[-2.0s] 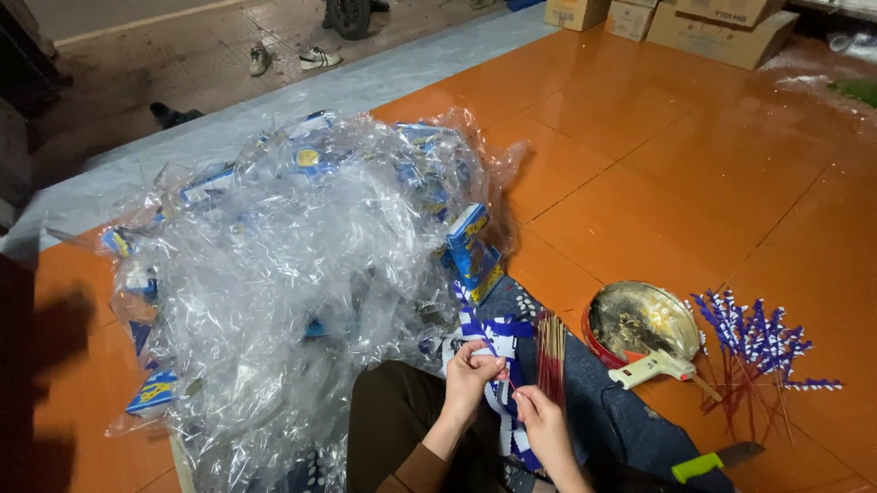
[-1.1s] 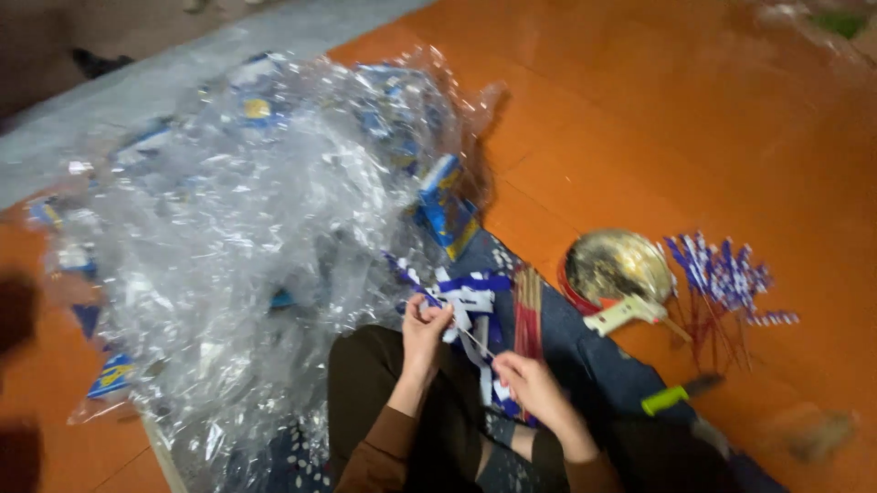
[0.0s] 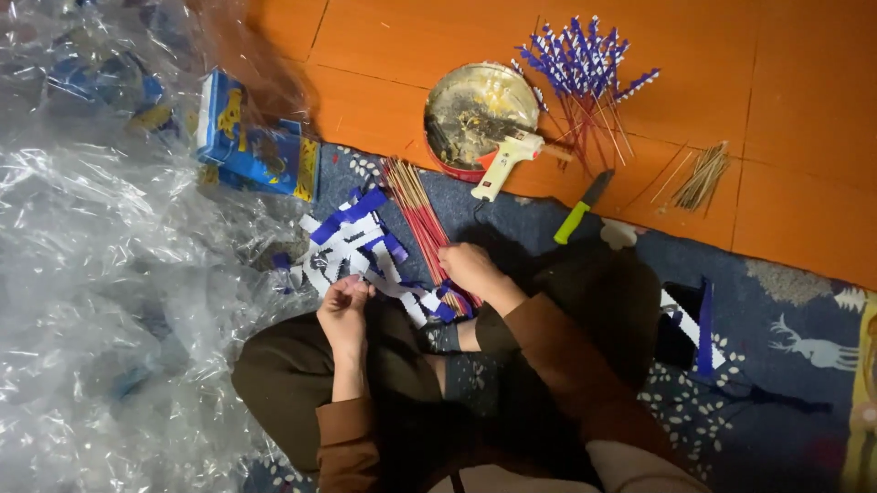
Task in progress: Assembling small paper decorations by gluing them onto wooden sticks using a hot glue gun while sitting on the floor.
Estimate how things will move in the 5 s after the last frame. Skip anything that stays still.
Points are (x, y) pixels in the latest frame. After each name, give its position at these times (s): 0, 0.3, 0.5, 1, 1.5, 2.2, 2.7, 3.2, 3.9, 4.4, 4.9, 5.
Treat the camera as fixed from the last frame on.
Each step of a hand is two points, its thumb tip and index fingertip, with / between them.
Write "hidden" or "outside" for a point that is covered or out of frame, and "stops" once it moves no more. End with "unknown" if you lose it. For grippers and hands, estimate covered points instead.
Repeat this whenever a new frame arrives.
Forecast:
purple paper strip: (441, 299) (434, 292) (433, 277) (395, 266) (398, 273) (391, 269) (391, 271) (384, 271) (394, 281) (388, 283) (388, 274) (387, 273)
white paper strip: (428, 300) (425, 295) (422, 277) (398, 259) (385, 270) (381, 277) (384, 271) (391, 276) (394, 285) (394, 282) stops
left hand: (364, 284)/(357, 278) (363, 281)/(361, 278) (360, 278)/(360, 276) (389, 284)/(377, 271) (391, 270)/(389, 269) (398, 277)/(397, 271) (373, 273)/(380, 261) (384, 278)/(383, 276) (388, 281)/(391, 274) (388, 279)/(389, 270) (382, 280)/(378, 271) (382, 277)/(378, 263)
right hand: (441, 264)/(443, 266) (442, 289)/(455, 284) (438, 284)/(441, 278) (406, 276)/(412, 265) (406, 280)/(404, 267) (402, 267)/(394, 265) (411, 272)/(392, 269) (411, 267)/(396, 260) (406, 275)/(394, 271) (412, 273)/(397, 274) (413, 260)/(398, 256) (409, 260)/(396, 262)

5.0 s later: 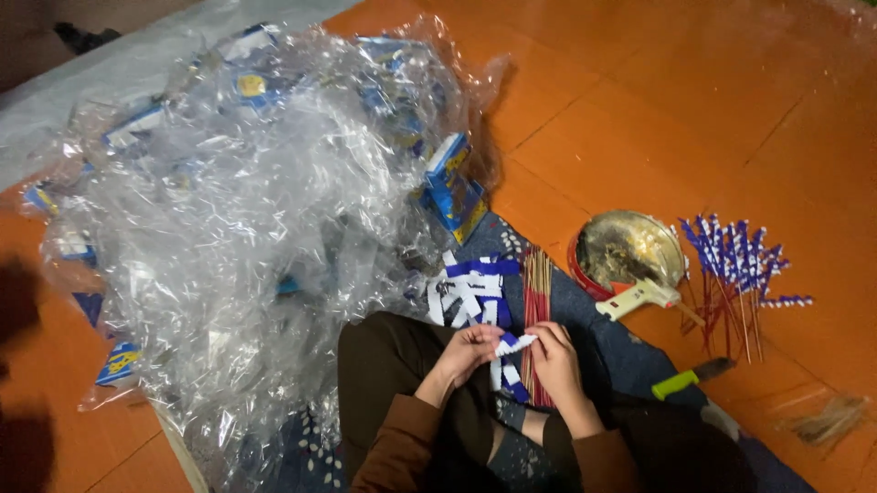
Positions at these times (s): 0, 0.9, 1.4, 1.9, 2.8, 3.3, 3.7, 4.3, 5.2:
purple paper strip: (511, 340) (522, 336) (518, 339) (521, 339) (544, 329) (537, 323) (535, 329) (542, 327) (486, 342)
white paper strip: (515, 345) (515, 339) (514, 341) (511, 344) (500, 339) (490, 325) (475, 314) (470, 324) (484, 353)
left hand: (499, 343)/(500, 331) (499, 339)/(504, 327) (504, 343)/(506, 337) (488, 347)/(495, 339) (492, 341)/(494, 338) (479, 324)/(478, 325) (463, 304)/(461, 307) (466, 319)/(473, 315) (491, 337)/(493, 331)
right hand: (534, 340)/(524, 335) (532, 332)/(528, 326) (529, 331)/(523, 326) (529, 339)/(522, 330) (540, 332)/(538, 322) (539, 327)/(538, 318) (528, 329)/(528, 319) (530, 328)/(531, 319) (520, 328)/(522, 323)

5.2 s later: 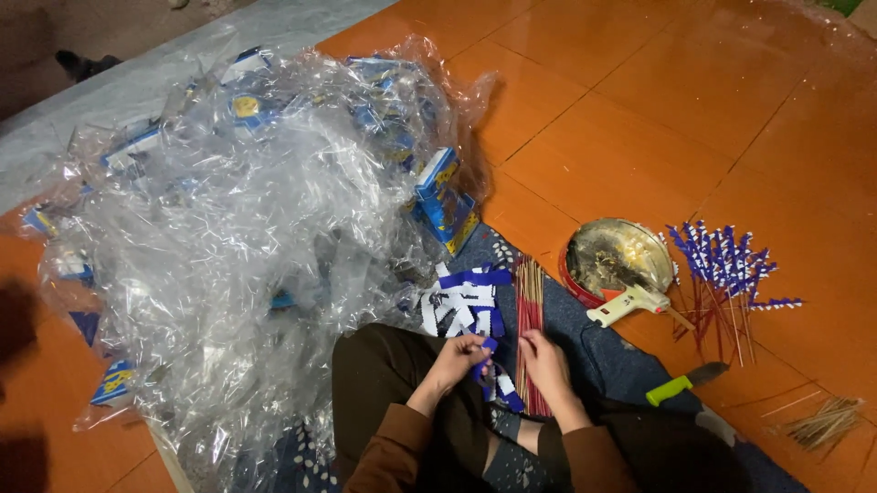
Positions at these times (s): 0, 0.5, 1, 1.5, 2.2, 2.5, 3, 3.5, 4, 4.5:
purple paper strip: (485, 356) (474, 350) (474, 351) (466, 343) (452, 315) stops
white paper strip: (484, 367) (474, 341) (473, 336) (465, 320) (462, 313) (463, 314) (461, 314) (463, 311) (463, 312) (453, 306)
thin red-ended wooden stick: hidden hidden (539, 321) (516, 304) (508, 320) (506, 321) (504, 325) (506, 327) (501, 335) (524, 333)
left hand: (490, 351)/(492, 344) (476, 335)/(477, 333) (474, 336)/(474, 334) (456, 322)/(457, 322) (440, 295)/(441, 290) (441, 296)/(443, 291) (442, 297)/(444, 292) (448, 293)/(445, 288) (444, 294)/(440, 289) (441, 300)/(440, 298)
right hand: (519, 341)/(520, 336) (538, 342)/(538, 344) (541, 335)/(539, 324) (535, 342)/(530, 325) (524, 346)/(521, 332) (522, 347)/(519, 333) (518, 348)/(516, 333) (518, 345)/(510, 336) (514, 347)/(503, 338) (523, 331)/(517, 325)

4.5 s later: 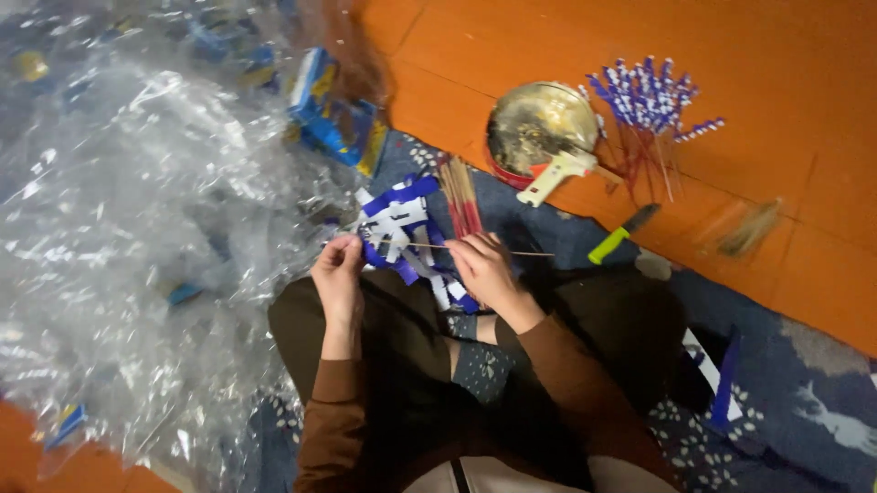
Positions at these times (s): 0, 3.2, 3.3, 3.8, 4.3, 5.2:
purple paper strip: (374, 255) (338, 216) (352, 223) (446, 202) (440, 205) (448, 227)
white paper strip: (373, 241) (294, 182) (314, 193) (416, 166) (423, 167) (441, 181)
thin red-ended wooden stick: (455, 248) hidden hidden (462, 206) (463, 201) (466, 216)
left hand: (357, 238)/(356, 237) (308, 202)/(308, 208) (324, 198)/(324, 202) (426, 175)/(419, 176) (436, 181)/(435, 187) (451, 198)/(445, 202)
right hand: (451, 247)/(443, 244) (408, 232)/(408, 227) (412, 225)/(409, 221) (475, 220)/(469, 212) (483, 226)/(481, 216) (478, 235)/(474, 230)

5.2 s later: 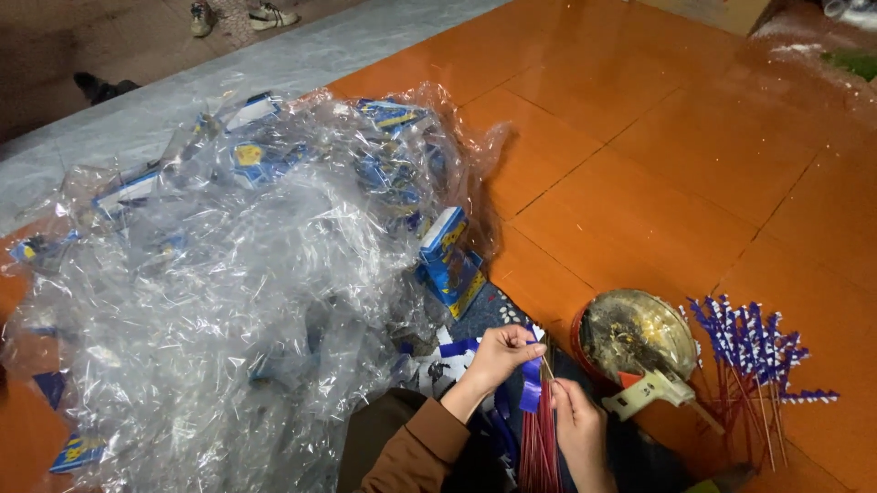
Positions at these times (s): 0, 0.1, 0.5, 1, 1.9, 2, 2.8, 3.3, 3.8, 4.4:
left hand: (542, 350)/(535, 352) (543, 354)/(538, 350) (545, 358)/(529, 354) (545, 360)/(535, 356) (551, 367)/(542, 365) (553, 369)/(543, 365) (541, 354)/(535, 356) (538, 351)/(533, 356) (542, 352)/(536, 357) (555, 376)/(551, 363)
right hand: (556, 392)/(552, 386) (555, 392)/(549, 385) (549, 386)/(550, 384) (546, 383)/(552, 379) (557, 384)/(553, 380) (559, 384)/(553, 379) (546, 386)/(553, 385) (554, 383)/(554, 384) (553, 385)/(552, 372) (562, 384)/(554, 357)

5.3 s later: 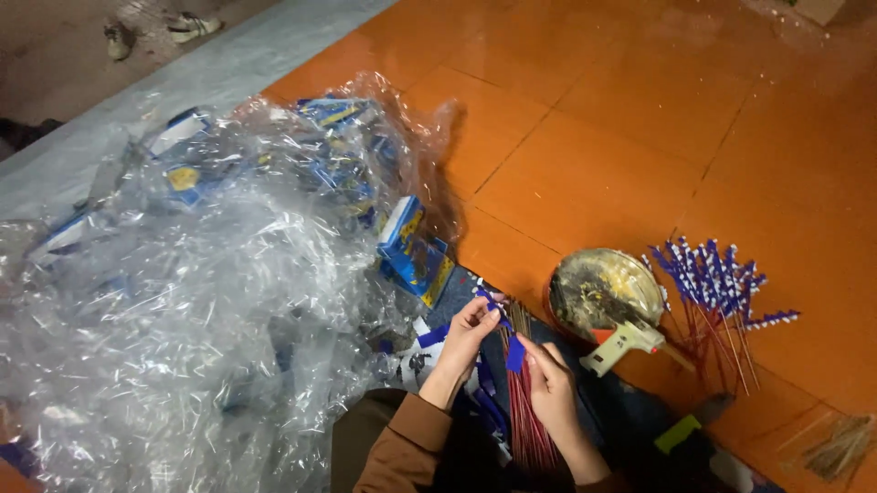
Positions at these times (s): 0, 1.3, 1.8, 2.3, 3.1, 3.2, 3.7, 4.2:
white paper strip: (486, 296) (502, 308) (508, 316) (503, 324) (506, 326) (506, 326) (519, 341) (520, 346)
left hand: (496, 315)/(501, 301) (501, 317)/(500, 319) (498, 316)/(497, 297) (494, 313)/(494, 307) (496, 318)/(492, 315) (495, 317)/(492, 316) (512, 332)/(512, 331) (516, 333)/(523, 331)
right hand: (530, 360)/(518, 337) (506, 352)/(523, 337) (520, 348)/(520, 345) (530, 351)/(522, 342) (534, 351)/(526, 337) (534, 351)/(525, 337) (533, 350)/(518, 328) (526, 355)/(516, 338)

